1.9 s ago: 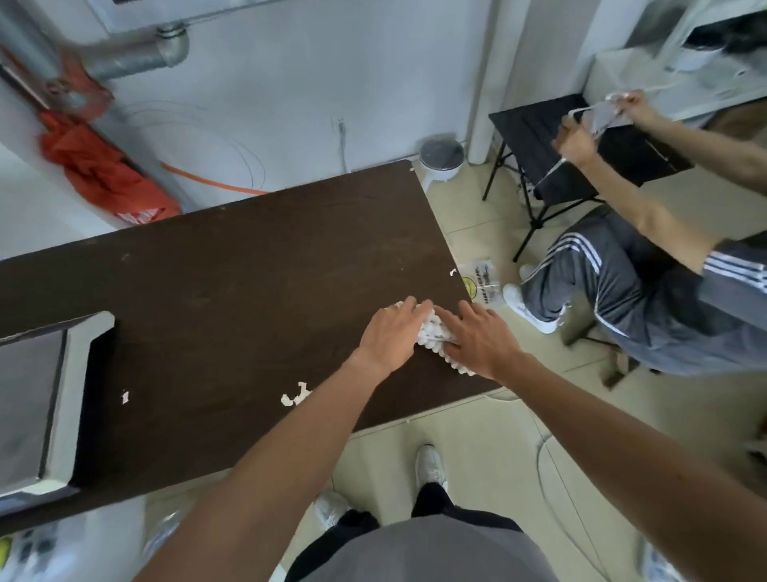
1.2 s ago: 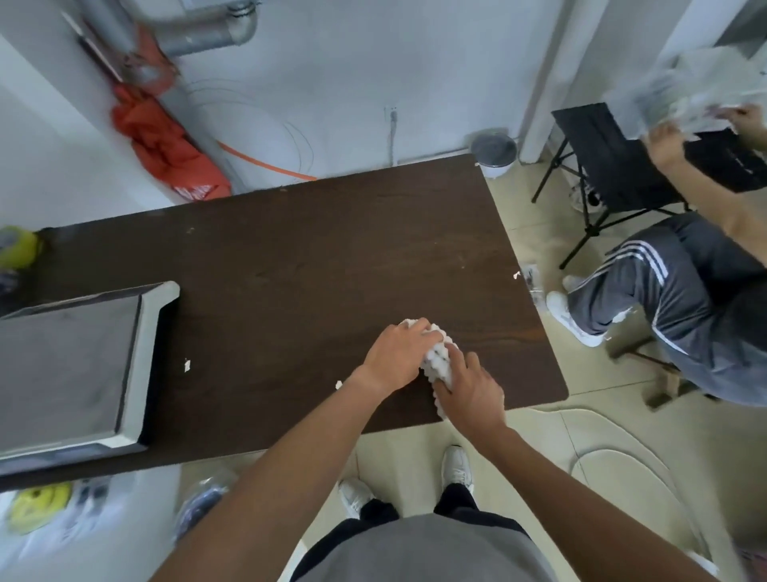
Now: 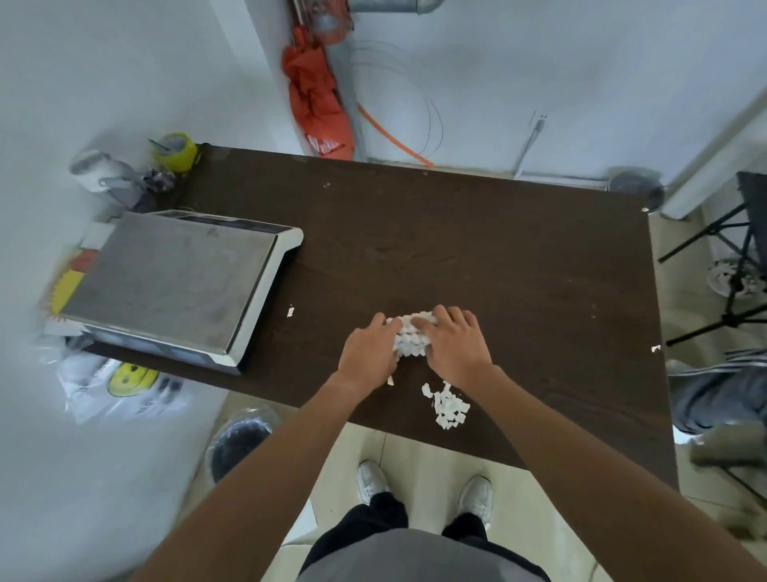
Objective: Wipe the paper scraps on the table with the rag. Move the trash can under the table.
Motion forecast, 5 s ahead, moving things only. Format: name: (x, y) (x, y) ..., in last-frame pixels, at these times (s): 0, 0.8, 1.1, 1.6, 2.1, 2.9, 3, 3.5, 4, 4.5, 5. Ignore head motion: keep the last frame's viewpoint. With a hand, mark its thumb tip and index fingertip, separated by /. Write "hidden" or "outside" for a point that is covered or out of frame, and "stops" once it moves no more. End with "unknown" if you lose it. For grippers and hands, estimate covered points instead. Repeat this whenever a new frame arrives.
white ribbed rag: (411, 336) (428, 322) (420, 319) (443, 309) stops
trash can with clear liner: (242, 448) (242, 448) (242, 448) (242, 448) (242, 448) (242, 448) (242, 448) (242, 448) (242, 460) (235, 467) (212, 482)
left hand: (396, 352)/(396, 325) (395, 348)/(415, 302) (405, 342)/(404, 287) (347, 349)/(331, 300) (200, 459)/(162, 430) (164, 542)/(144, 534) (173, 543)/(156, 537) (223, 515)/(216, 514) (243, 497)/(241, 502) (238, 507)/(236, 510) (218, 534)/(213, 539)
right hand: (429, 348)/(416, 320) (456, 332)/(441, 298) (435, 333)/(429, 287) (372, 345)/(359, 295) (275, 408)/(242, 370) (226, 485)/(207, 471) (238, 477)/(224, 463) (267, 464)/(270, 448) (274, 454)/(284, 446) (270, 452)/(271, 452) (256, 471)/(258, 465)

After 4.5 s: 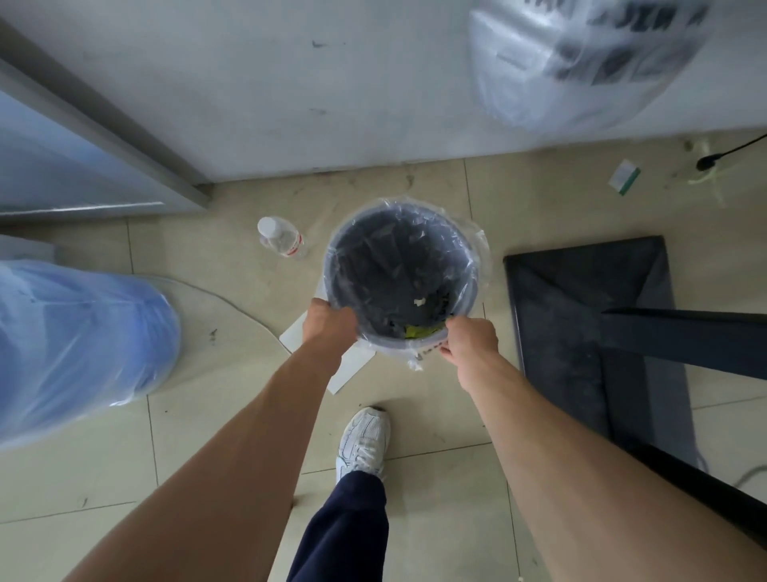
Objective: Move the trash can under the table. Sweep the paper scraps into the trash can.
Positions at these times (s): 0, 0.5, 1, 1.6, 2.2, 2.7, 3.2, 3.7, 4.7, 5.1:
trash can with clear liner: (403, 276) (502, 397) hidden hidden outside hidden hidden hidden hidden hidden
left hand: (346, 315)/(338, 309) (370, 482)/(352, 473) unknown
right hand: (453, 332)/(449, 328) (602, 546)/(603, 523) unknown

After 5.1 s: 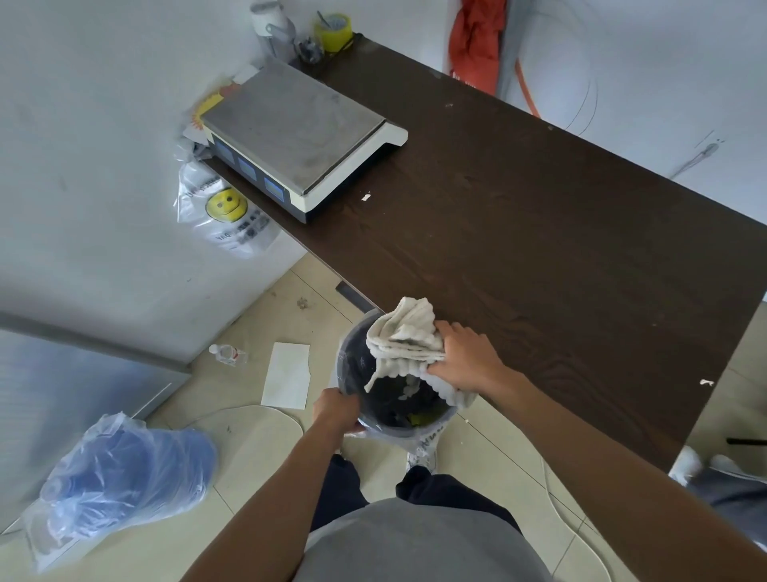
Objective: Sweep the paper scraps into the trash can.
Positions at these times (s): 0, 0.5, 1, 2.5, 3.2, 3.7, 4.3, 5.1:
white ribbed rag: (412, 347) (435, 307) (424, 307) (417, 349) (423, 341) (418, 347) (482, 268) (484, 274)
trash can with clear liner: (397, 382) (393, 367) (396, 369) (402, 389) (408, 391) (405, 385) (404, 378) (398, 375)
right hand: (423, 363)/(435, 330) (441, 327)/(460, 295) (431, 328)/(445, 284) (444, 368)/(437, 323) (440, 370)/(447, 321) (419, 364)/(425, 345) (478, 283)/(515, 262) (434, 296)/(461, 266)

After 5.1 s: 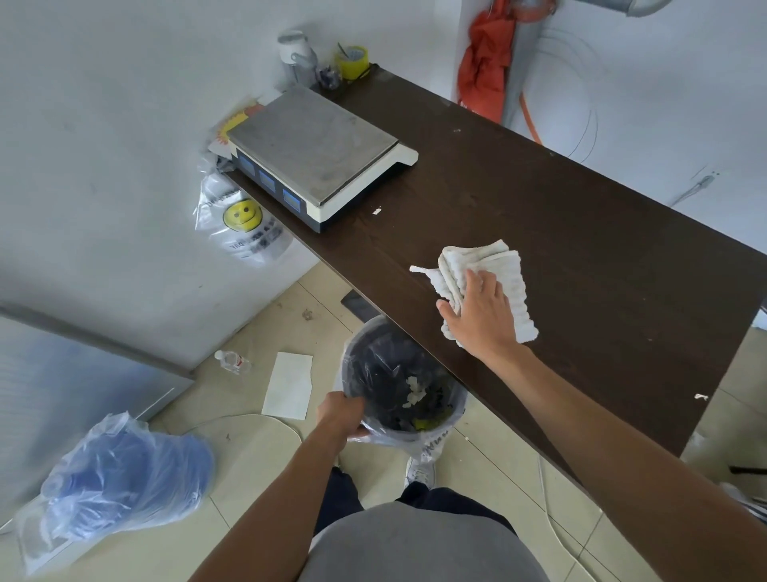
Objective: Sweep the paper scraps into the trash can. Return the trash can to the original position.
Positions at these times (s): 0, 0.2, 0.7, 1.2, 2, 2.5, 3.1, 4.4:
trash can with clear liner: (403, 379) (394, 378) (340, 388) (270, 389) (257, 352) (281, 346) (282, 337) (293, 330)
pile of white paper scraps: (413, 391) (402, 392) (354, 405) (286, 396) (258, 348) (283, 343) (285, 337) (236, 302)
left hand: (354, 404)/(361, 411) (346, 409)/(351, 416) (303, 430)/(310, 436) (249, 444)/(252, 445) (237, 391)/(238, 394) (267, 373)/(268, 377) (266, 364)/(268, 365) (217, 307)/(229, 308)
right hand: (440, 303)/(467, 275) (414, 315)/(434, 285) (344, 385)/(349, 348) (322, 391)/(319, 355) (300, 351)/(301, 349) (312, 343)/(313, 341) (311, 340)/(314, 339) (264, 301)/(272, 292)

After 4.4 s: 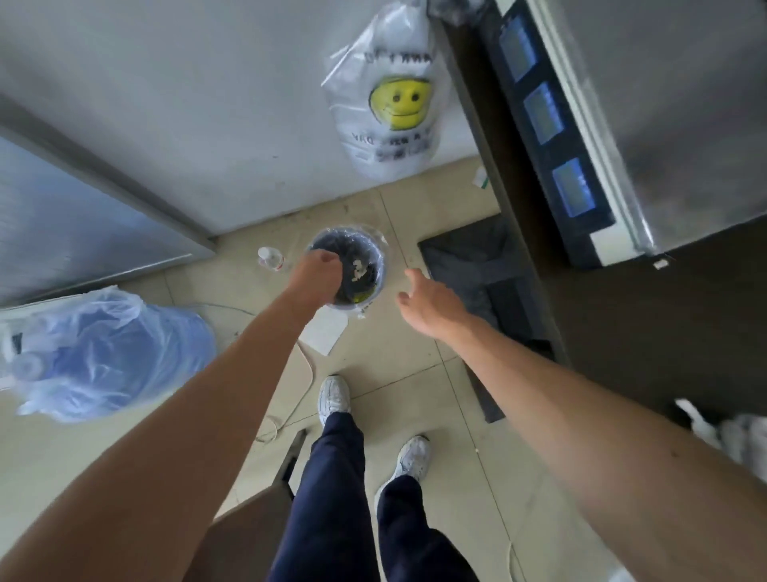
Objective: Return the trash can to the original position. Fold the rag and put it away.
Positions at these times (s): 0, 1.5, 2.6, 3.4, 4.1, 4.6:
white ribbed rag: (737, 444) (737, 444) (714, 472) outside outside outside
left hand: (331, 267)/(344, 271) outside outside/(743, 490) outside outside outside
right hand: (401, 291)/(408, 271) outside outside outside outside outside

